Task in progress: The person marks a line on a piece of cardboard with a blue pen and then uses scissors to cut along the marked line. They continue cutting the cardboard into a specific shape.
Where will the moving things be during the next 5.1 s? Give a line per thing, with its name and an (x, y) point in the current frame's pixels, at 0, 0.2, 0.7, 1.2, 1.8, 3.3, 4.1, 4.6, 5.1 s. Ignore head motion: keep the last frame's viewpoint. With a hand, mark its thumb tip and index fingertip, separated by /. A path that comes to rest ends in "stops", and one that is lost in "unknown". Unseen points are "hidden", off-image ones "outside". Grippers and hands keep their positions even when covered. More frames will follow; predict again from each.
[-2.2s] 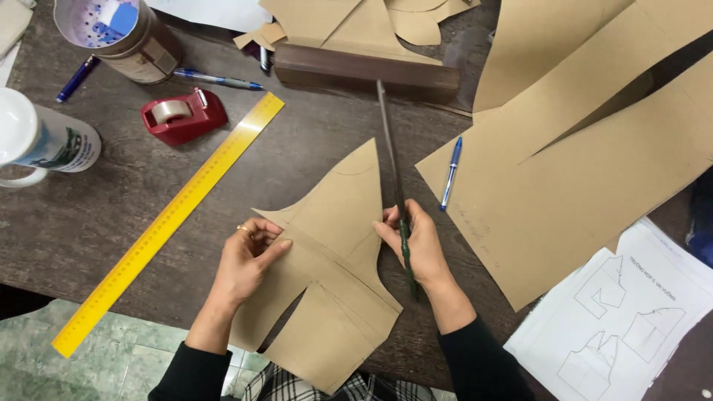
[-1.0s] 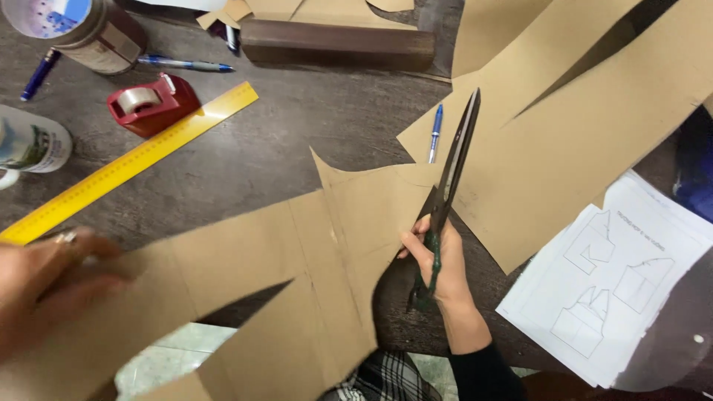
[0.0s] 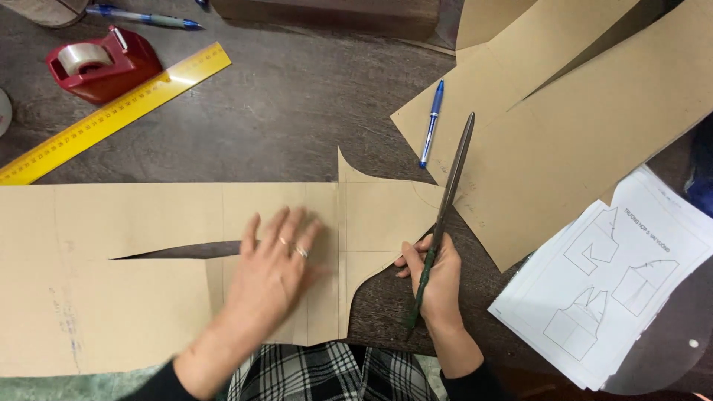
large scissors with green handles: (440, 228) (434, 225) (516, 275) (530, 266) (525, 257) stops
cardboard pattern piece with dart slit: (200, 267) (202, 271) (213, 269) (233, 268) stops
left hand: (319, 270)/(317, 223) (365, 273)/(358, 222) (375, 240)/(371, 207) (381, 228)/(387, 201) (387, 232)/(403, 207) stops
right hand: (405, 244)/(417, 250) (400, 247)/(413, 250) (512, 284)/(521, 307) (544, 270)/(538, 306) (527, 274)/(512, 272) (525, 271)/(546, 276) stops

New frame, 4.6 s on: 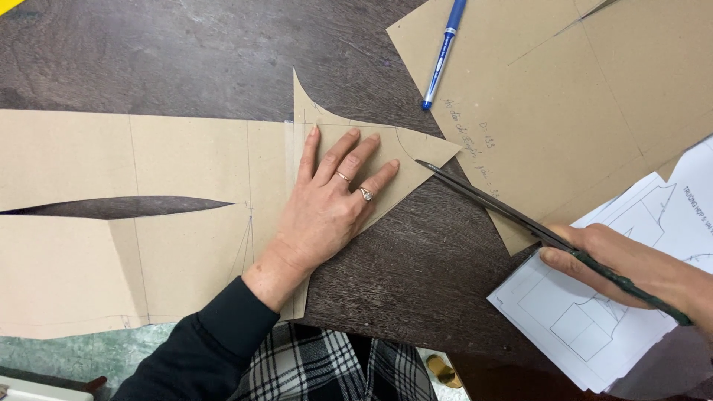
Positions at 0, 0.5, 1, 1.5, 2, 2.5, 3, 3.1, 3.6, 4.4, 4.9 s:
large scissors with green handles: (546, 234) (546, 236) (540, 238) (538, 239) (535, 240) (531, 244) (525, 251) (524, 252) (519, 254) (513, 259) (505, 258)
cardboard pattern piece with dart slit: (158, 225) (158, 225) (156, 225) (155, 224) (154, 224) (152, 223) (147, 220) (146, 221) (144, 221) (139, 220) (135, 221)
left hand: (374, 195)/(396, 162) (374, 195)/(396, 162) (375, 194)/(396, 162) (375, 191)/(396, 160) (373, 191)/(396, 161) (373, 188)/(395, 161) (374, 183)/(391, 156) (374, 184)/(391, 156) (372, 182)/(391, 157) stops
right hand: (540, 254)/(564, 267) (542, 255)/(565, 268) (535, 256)/(557, 270) (533, 258)/(557, 271) (528, 257)/(551, 273) (524, 258)/(522, 277) (515, 263)/(529, 286) (514, 264)/(532, 287) (510, 266)/(513, 283) (503, 270)/(514, 293) (491, 266)/(469, 269)

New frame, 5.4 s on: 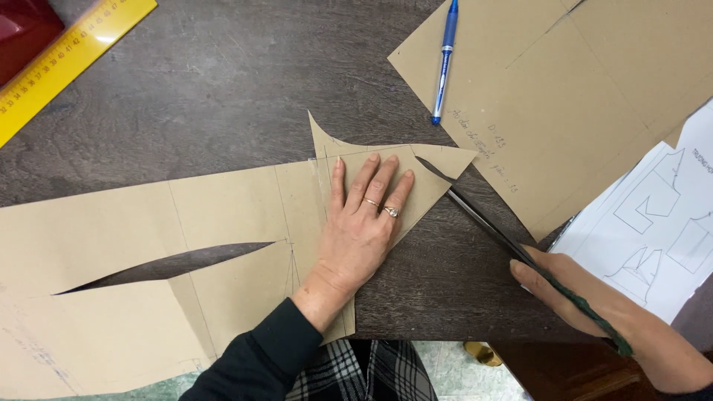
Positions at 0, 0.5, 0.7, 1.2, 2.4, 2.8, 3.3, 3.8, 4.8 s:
large scissors with green handles: (521, 254) (516, 260) (513, 262) (500, 264) (477, 270) (470, 271) (507, 251) (571, 207) (582, 157)
cardboard pattern piece with dart slit: (195, 276) (193, 275) (191, 274) (186, 275) (181, 273) (178, 273) (175, 274) (191, 273) (180, 273)
left hand: (391, 201)/(408, 173) (391, 201)/(410, 173) (394, 203)/(410, 174) (391, 210)/(404, 171) (392, 211)/(405, 175) (393, 210)/(404, 175) (389, 208)/(404, 175) (384, 188)/(363, 168) (343, 227)/(340, 202)
right hand: (513, 266)/(523, 291) (506, 271)/(511, 295) (502, 272)/(498, 290) (487, 271)/(472, 278) (462, 275)/(459, 298) (456, 274)/(463, 303) (494, 255)/(510, 290) (573, 222)/(557, 240) (591, 159)/(618, 187)

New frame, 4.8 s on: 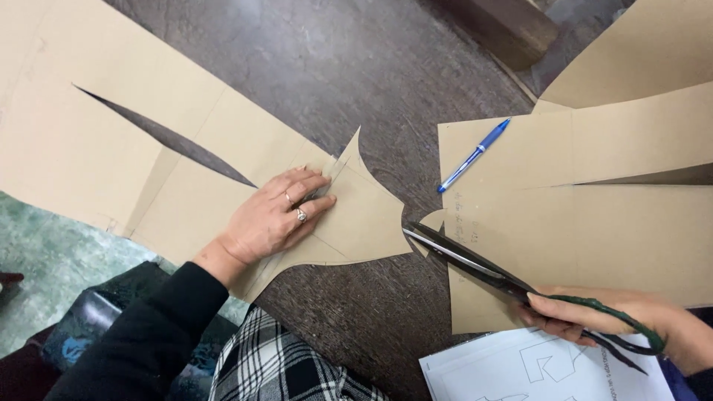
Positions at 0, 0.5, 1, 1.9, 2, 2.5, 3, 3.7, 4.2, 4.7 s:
large scissors with green handles: (521, 292) (536, 323) (502, 315) (489, 260) stops
left hand: (321, 219)/(333, 200) (359, 265)/(345, 204) (381, 275)/(365, 211) (370, 264)/(376, 228) (370, 263)/(375, 228) (370, 264)/(375, 228) (370, 263)/(375, 228) (362, 242)/(352, 211) (361, 241)/(352, 211) (357, 236)/(350, 211)
right hand: (526, 296)/(532, 331) (542, 324)/(550, 365) (509, 317)/(515, 354) (489, 276)/(499, 291) (488, 275)/(487, 289) (487, 274)/(500, 290) (484, 276)/(495, 291) (485, 273)/(507, 290) stops

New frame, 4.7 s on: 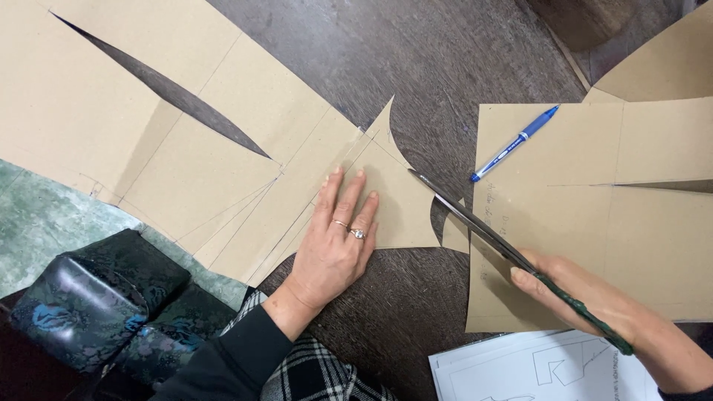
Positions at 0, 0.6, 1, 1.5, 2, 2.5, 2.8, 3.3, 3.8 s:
large scissors with green handles: (517, 257) (499, 244) (498, 243) (485, 231) (486, 229) (478, 225) (475, 220) (474, 217) (470, 216)
left hand: (380, 223)/(376, 194) (378, 223)/(373, 195) (370, 221)/(372, 193) (367, 213)/(358, 174) (367, 213)/(352, 168) stops
right hand: (511, 272)/(537, 288) (495, 260)/(520, 275) (495, 260)/(523, 275) (483, 248)/(502, 266) (482, 245)/(504, 263) (473, 243)/(492, 259) (472, 237)/(488, 256) (470, 233)/(496, 250) (463, 230)/(485, 248)

